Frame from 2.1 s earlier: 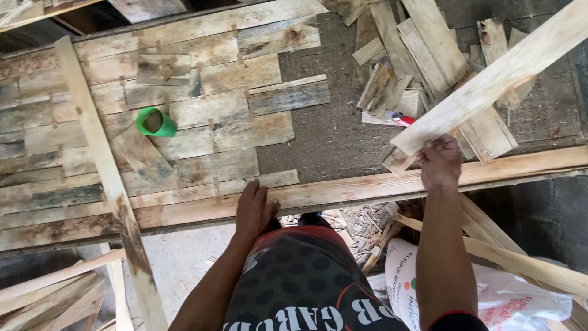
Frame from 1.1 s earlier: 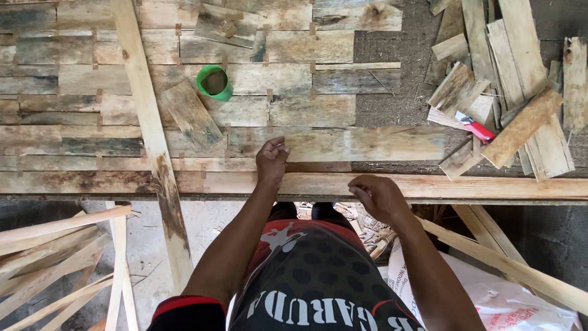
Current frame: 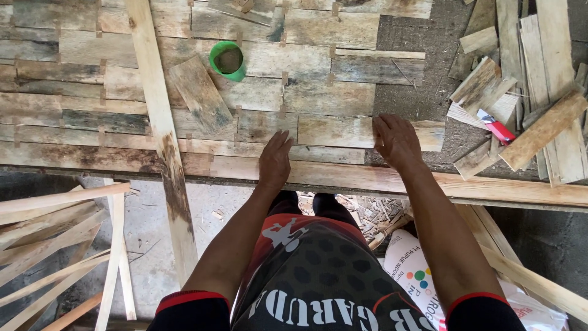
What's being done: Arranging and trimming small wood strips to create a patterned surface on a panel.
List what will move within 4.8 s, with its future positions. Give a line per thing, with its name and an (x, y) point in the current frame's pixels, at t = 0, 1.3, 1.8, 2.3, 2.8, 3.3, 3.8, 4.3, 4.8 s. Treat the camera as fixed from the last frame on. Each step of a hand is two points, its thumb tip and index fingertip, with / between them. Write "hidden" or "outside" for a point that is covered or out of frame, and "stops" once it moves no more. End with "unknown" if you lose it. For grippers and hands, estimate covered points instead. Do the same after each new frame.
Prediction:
long pale wood strip: (370, 133) (339, 137) (316, 108) (320, 132) (339, 120) (346, 121) (341, 121) stops
short brown wood strip: (544, 131) (544, 131) (544, 131) (543, 125) (553, 133) (417, 145) (396, 137) stops
left hand: (284, 150)/(291, 140) (275, 149)/(267, 139) (303, 99)/(303, 92) (351, 122)/(365, 111) (359, 138)/(381, 105) (366, 148)/(383, 107) (375, 137)/(382, 123) (373, 143)/(378, 124) (362, 145)/(381, 124)
right hand: (376, 151)/(375, 117) (347, 154)/(350, 118) (376, 149)/(397, 133) (489, 150)/(535, 151) (495, 163)/(531, 164) (396, 192)/(422, 175) (370, 180)/(401, 164) stops

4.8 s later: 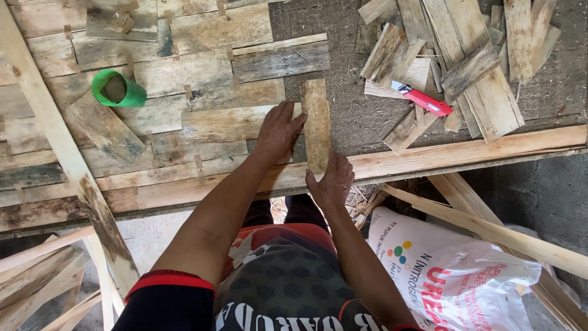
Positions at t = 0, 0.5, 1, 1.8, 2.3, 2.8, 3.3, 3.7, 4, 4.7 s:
red utility knife: (424, 99) (424, 99) (424, 99) (424, 99) (417, 93) (389, 113) (330, 119) (324, 120) (325, 135) (331, 136)
left hand: (291, 140)/(304, 114) (293, 134)/(301, 110) (292, 136)/(302, 111) (314, 143)/(304, 111) (308, 140)/(307, 109) (317, 140)/(318, 111) (313, 129)/(311, 114) (310, 130)/(310, 114) (310, 131)/(310, 116) (310, 131)/(309, 122)
right hand: (308, 174)/(333, 151) (308, 175)/(332, 150) (308, 174)/(332, 150) (324, 157)/(347, 137) (418, 99)/(426, 96) (392, 114)/(391, 107) (333, 125)/(335, 105) (329, 123)/(327, 109) (330, 142)/(327, 129) (334, 145)/(335, 125)

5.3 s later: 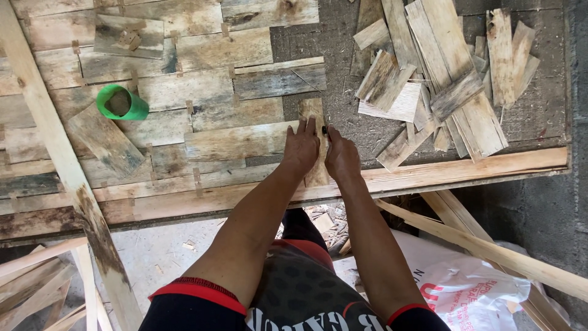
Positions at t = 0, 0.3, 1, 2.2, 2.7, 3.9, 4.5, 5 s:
red utility knife: (326, 136) (328, 150) (335, 172) (332, 131) (329, 135) (333, 135) (333, 163) (331, 135)
left hand: (313, 150)/(312, 147) (312, 151)/(311, 148) (312, 153)/(312, 145) (312, 150)/(313, 139) (313, 149)/(313, 139) (309, 151)/(315, 137) (308, 150)/(313, 138) (307, 155)/(315, 130)
right hand: (331, 141)/(330, 127) (333, 155)/(330, 141) (339, 179)/(338, 163) (337, 137)/(336, 121) (333, 139)/(330, 128) (335, 139)/(334, 124) (338, 167)/(335, 152) (335, 140)/(335, 125)

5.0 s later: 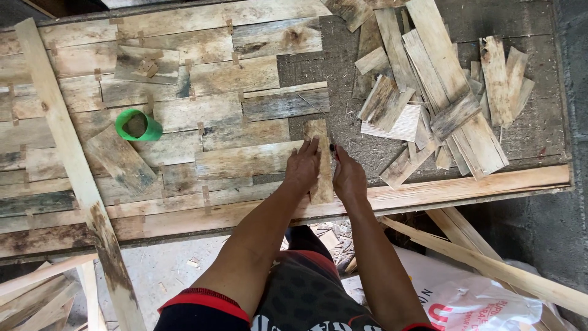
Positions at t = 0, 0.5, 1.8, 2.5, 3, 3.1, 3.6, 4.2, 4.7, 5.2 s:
short brown wood strip: (319, 161) (318, 160) (322, 162) (321, 163) (293, 164) (286, 168) stops
red utility knife: (334, 154) (331, 155) (334, 172) (378, 161) stops
left hand: (311, 173)/(318, 149) (312, 169)/(319, 150) (313, 169)/(320, 148) (314, 168)/(318, 145) (271, 175)/(270, 144) (266, 176)/(266, 145) (258, 173)/(256, 142) (254, 174)/(259, 139) (254, 175)/(260, 137) (257, 175)/(257, 134)
right hand: (338, 159)/(338, 144) (335, 159)/(332, 146) (343, 179)/(336, 163) (340, 177)/(356, 161) (300, 191)/(320, 162) (311, 177)/(320, 156) (335, 152)/(331, 149) (334, 146)/(332, 139) (344, 139)/(339, 136) (328, 139)/(329, 138)

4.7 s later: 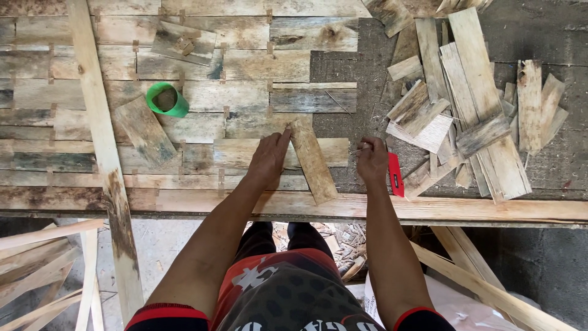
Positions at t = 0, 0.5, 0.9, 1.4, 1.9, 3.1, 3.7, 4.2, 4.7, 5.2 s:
long pale wood strip: (281, 153) (281, 153) (281, 153) (281, 152) (281, 155) (275, 158) (264, 158) stops
left hand: (275, 164)/(288, 128) (278, 165)/(286, 125) (281, 166)/(284, 124) (277, 166)/(283, 125) (279, 167)/(282, 128) (273, 174)/(280, 136) (264, 173)/(266, 136) stops
right hand: (368, 144)/(363, 140) (352, 141)/(353, 140) (357, 137)/(352, 140) (359, 128)/(361, 131) (355, 117)/(356, 119) (364, 173)/(363, 168) (358, 167)/(367, 155) (354, 161)/(355, 154) (365, 161)/(368, 156) (377, 156)/(387, 157)

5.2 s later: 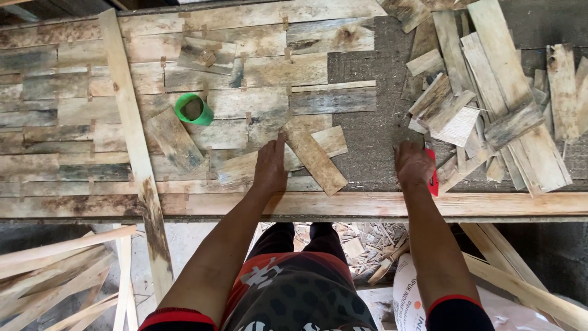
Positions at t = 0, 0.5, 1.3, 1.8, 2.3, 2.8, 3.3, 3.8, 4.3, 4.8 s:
long pale wood strip: (282, 157) (285, 156) (284, 159) (284, 164) (289, 150) (304, 140) (320, 154) (332, 131) (332, 140) (332, 139)
short brown wood strip: (314, 157) (314, 157) (314, 157) (319, 159) (394, 135) (432, 137) (435, 145) stops
red utility knife: (432, 171) (432, 171) (432, 171) (432, 171) (432, 171) (432, 171) (432, 171) (432, 171) (432, 164) (432, 158)
left hand: (282, 170)/(279, 133) (286, 169)/(283, 130) (287, 173)/(284, 130) (292, 178)/(284, 133) (297, 173)/(275, 126) (293, 143)/(293, 128) (310, 152)/(309, 140) (322, 142)/(339, 150) (325, 167)/(326, 164) (320, 161)/(322, 160)
right hand: (393, 150)/(404, 151) (390, 151)/(402, 158) (408, 256)/(422, 259) (330, 194)/(350, 161) (391, 169)/(418, 153) (420, 172)/(447, 162) (357, 186)/(356, 166) (362, 156)/(359, 150) (394, 168)/(405, 161) (409, 175)/(430, 156)

